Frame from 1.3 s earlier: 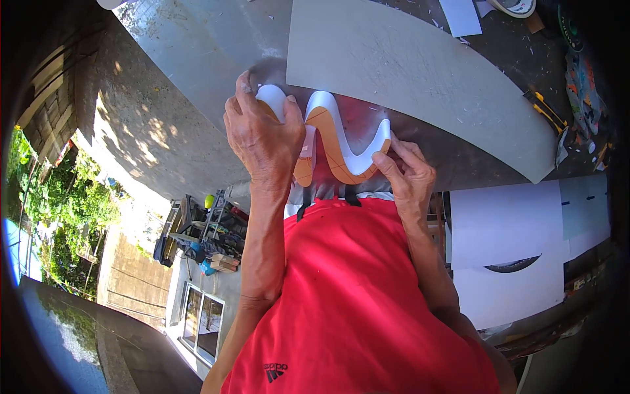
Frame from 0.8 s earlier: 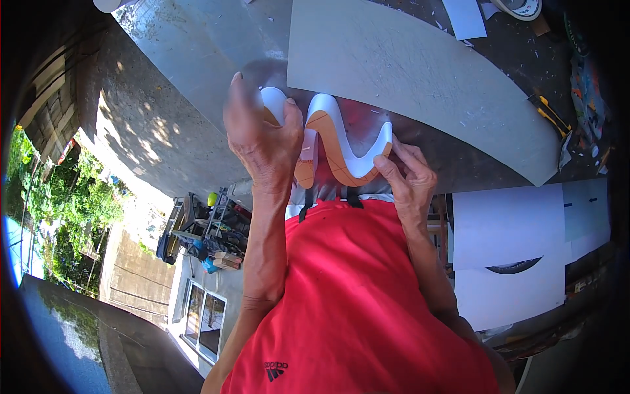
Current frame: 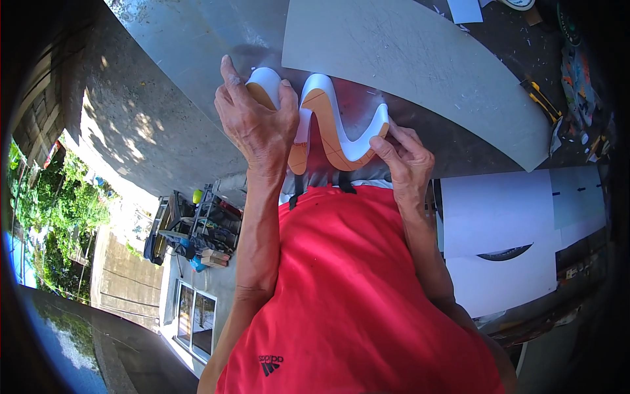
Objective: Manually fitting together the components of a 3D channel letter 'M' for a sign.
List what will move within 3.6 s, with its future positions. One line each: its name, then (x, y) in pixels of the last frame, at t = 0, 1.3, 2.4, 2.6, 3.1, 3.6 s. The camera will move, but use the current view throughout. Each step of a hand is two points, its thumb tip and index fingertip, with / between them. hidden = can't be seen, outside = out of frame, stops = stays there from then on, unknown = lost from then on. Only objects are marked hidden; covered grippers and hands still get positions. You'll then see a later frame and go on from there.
left hand: (282, 84)/(226, 57) (281, 124)/(244, 97) (312, 149)/(294, 115) (309, 148)/(284, 109) (303, 146)/(283, 108) (300, 145)/(282, 107)
right hand: (374, 140)/(386, 116) (399, 137)/(405, 120) (387, 125)/(397, 105) (409, 121)/(411, 105) (550, 128)/(553, 120) (542, 75)/(544, 67)

